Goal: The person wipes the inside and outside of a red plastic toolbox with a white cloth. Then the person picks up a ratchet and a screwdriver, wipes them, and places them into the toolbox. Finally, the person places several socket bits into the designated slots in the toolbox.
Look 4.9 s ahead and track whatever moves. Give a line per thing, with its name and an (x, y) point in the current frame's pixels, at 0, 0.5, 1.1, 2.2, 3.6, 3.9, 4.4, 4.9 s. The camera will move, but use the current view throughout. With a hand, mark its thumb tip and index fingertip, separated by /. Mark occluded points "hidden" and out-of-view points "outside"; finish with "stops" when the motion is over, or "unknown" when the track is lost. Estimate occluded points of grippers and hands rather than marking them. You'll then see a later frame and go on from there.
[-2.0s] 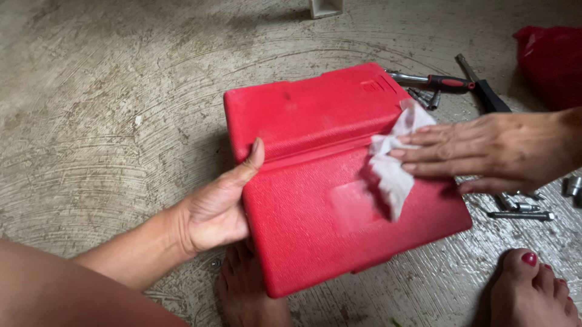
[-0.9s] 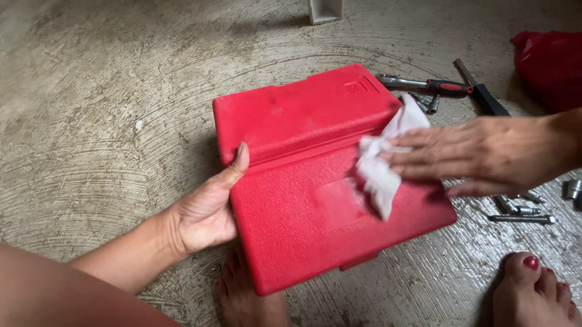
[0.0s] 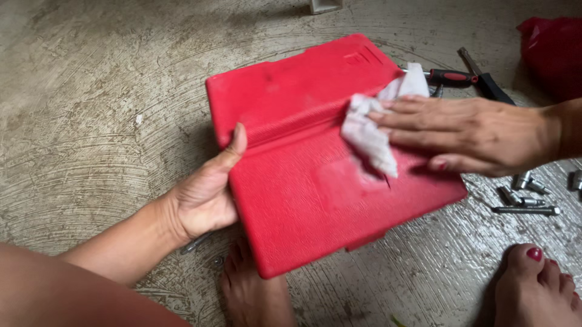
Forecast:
red plastic toolbox: (329, 154) (377, 187) (429, 229) (388, 199) (346, 93) (364, 127) (341, 157) (360, 207)
white cloth: (373, 132) (309, 164) (287, 147) (434, 89) (488, 56) (497, 68) (486, 68) (433, 49)
left hand: (235, 128)/(288, 142) (286, 163)/(322, 179) (338, 218)/(369, 229) (291, 187)/(327, 185) (292, 197)/(327, 83) (263, 96)/(204, 57) (240, 117)/(252, 120) (271, 143)/(285, 147)
right hand: (437, 167)/(387, 135) (387, 199)/(328, 154) (336, 169)/(293, 136) (455, 151)/(441, 136) (524, 267)/(530, 266) (523, 266)/(528, 264) (527, 264)/(535, 264) (532, 266)/(537, 267)

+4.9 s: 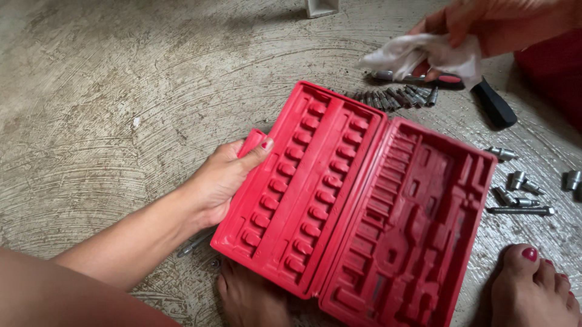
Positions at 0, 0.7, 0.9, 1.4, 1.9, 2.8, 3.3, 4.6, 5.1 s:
red plastic toolbox: (355, 209) (370, 231) (373, 230) (390, 221) (396, 206) stops
white cloth: (427, 56) (421, 96) (399, 121) (392, 140) (373, 139) (368, 148) (368, 141) (463, 37) (427, 83)
ratchet with red and black handle: (418, 79) (418, 79) (418, 79) (418, 79) (418, 79) (418, 79) (418, 79) (418, 79) (409, 66)
left hand: (268, 144)/(281, 148) (322, 148)/(328, 161) (326, 146)/(329, 159) (291, 151)/(294, 121) (325, 256)/(350, 212) (325, 247)/(353, 214) (326, 238)/(353, 206) (336, 256)/(355, 187) (338, 222)/(351, 166)
right hand: (521, 269)/(526, 270) (496, 276)/(526, 263) (504, 273)/(528, 272) (505, 283)/(531, 257) (500, 272)/(529, 255) (503, 280)/(520, 258) (512, 278)/(526, 265) (504, 269)/(521, 262) (496, 258)/(506, 241)

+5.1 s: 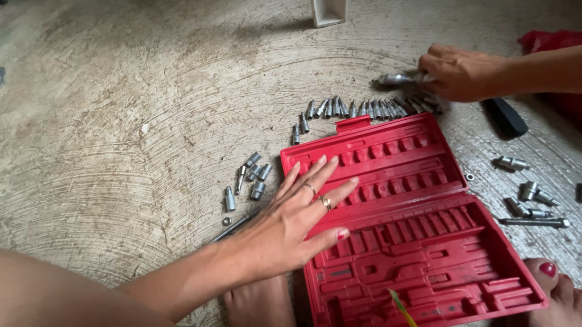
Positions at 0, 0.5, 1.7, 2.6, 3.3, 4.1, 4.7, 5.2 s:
white cloth: (431, 91) (389, 112) (341, 217) (358, 199) (391, 183) (468, 82) (430, 132) (404, 166)
ratchet with red and black handle: (414, 80) (382, 98) (341, 208) (312, 232) (328, 212) (317, 225) (275, 184) (276, 172)
black-handled screwdriver: (502, 114) (502, 114) (502, 114) (502, 114) (502, 114) (502, 114) (465, 68) (357, 172)
left hand: (342, 236)/(356, 178) (313, 141)/(332, 134) (307, 163)/(330, 170) (346, 208)/(360, 202) (341, 196)/(331, 143) (346, 211)/(345, 181) (304, 136)/(329, 141) (301, 119)/(321, 133)
right hand: (506, 269)/(516, 252) (389, 128)/(371, 136) (350, 190)/(324, 220) (362, 188)/(373, 201) (505, 291)/(514, 260) (507, 284)/(527, 261) (511, 284)/(536, 271) (510, 286)/(525, 269)

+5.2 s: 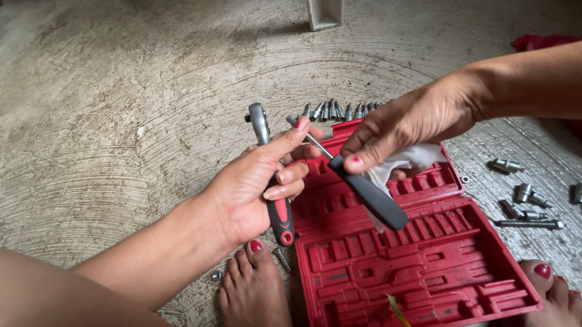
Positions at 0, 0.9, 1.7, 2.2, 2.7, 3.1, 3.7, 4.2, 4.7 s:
white cloth: (400, 168) (385, 190) (370, 128) (376, 126) (373, 99) (345, 181) (373, 191) (364, 188) (350, 169)
ratchet with red and black handle: (272, 174) (270, 169) (258, 172) (259, 173) (258, 171) (269, 170) (269, 184) (262, 167) (254, 167)
black-handled screwdriver: (350, 176) (349, 167) (331, 161) (330, 160) (329, 158) (352, 160) (332, 172) (329, 160) (319, 152)
left hand: (296, 122)/(316, 136) (288, 133)/(298, 142) (274, 129)/(278, 145) (274, 128)/(277, 149) (270, 125)/(269, 151) (283, 126)/(290, 148) (288, 140)/(295, 158) (280, 127)/(282, 144) (265, 122)/(273, 140)
right hand: (506, 287)/(520, 270) (506, 292)/(517, 270) (509, 291)/(531, 274) (505, 290)/(520, 265) (504, 289)/(522, 266) (330, 144)/(334, 156) (333, 168)/(324, 196) (351, 150)/(355, 190) (374, 164)/(363, 179)

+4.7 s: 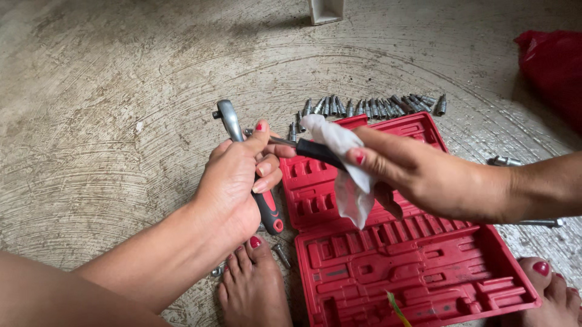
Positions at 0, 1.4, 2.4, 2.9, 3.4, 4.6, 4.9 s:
red plastic toolbox: (398, 222) (398, 222) (398, 222) (398, 222) (398, 222) (392, 219) (388, 214)
white cloth: (347, 168) (378, 193) (410, 69) (474, 81) stops
ratchet with red and black handle: (250, 167) (254, 174) (258, 167) (275, 187) (278, 188) (344, 306) (339, 294)
black-handled screwdriver: (316, 151) (318, 165) (328, 152) (350, 182) (355, 185) (407, 183) (399, 174)
left hand: (261, 122)/(269, 140) (272, 137)/(274, 149) (277, 129)/(280, 144) (300, 143)/(304, 158) (306, 150)/(310, 160) outside/(333, 286) outside/(325, 284)
right hand: (371, 163)/(361, 178) (499, 288)/(509, 258) (501, 286)/(517, 262) (500, 285)/(525, 263) (500, 290)/(509, 259) (494, 290)/(504, 259) (495, 293)/(505, 261)

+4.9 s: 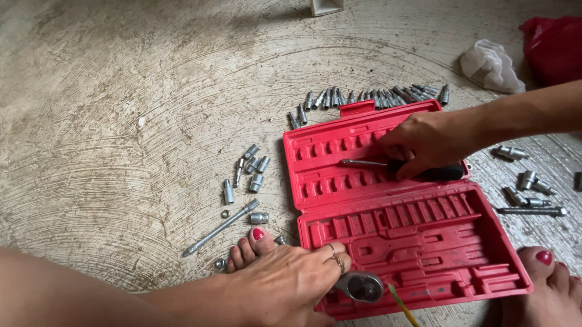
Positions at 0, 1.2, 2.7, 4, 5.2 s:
ratchet with red and black handle: (346, 285) (331, 278) (282, 182) (263, 200) hidden
black-handled screwdriver: (405, 168) (391, 168) (475, 104) (478, 108) (478, 108)
metal socket bit: (444, 94) (444, 94) (444, 94) (448, 101) (453, 165)
left hand: (328, 326)/(332, 276) (354, 273)/(348, 300) (283, 162)/(284, 164) (273, 189)/(260, 186) (331, 213)/(339, 157)
right hand: (503, 287)/(514, 254) (504, 284)/(509, 252) (501, 283)/(534, 254) (504, 291)/(507, 249) (501, 283)/(523, 255)

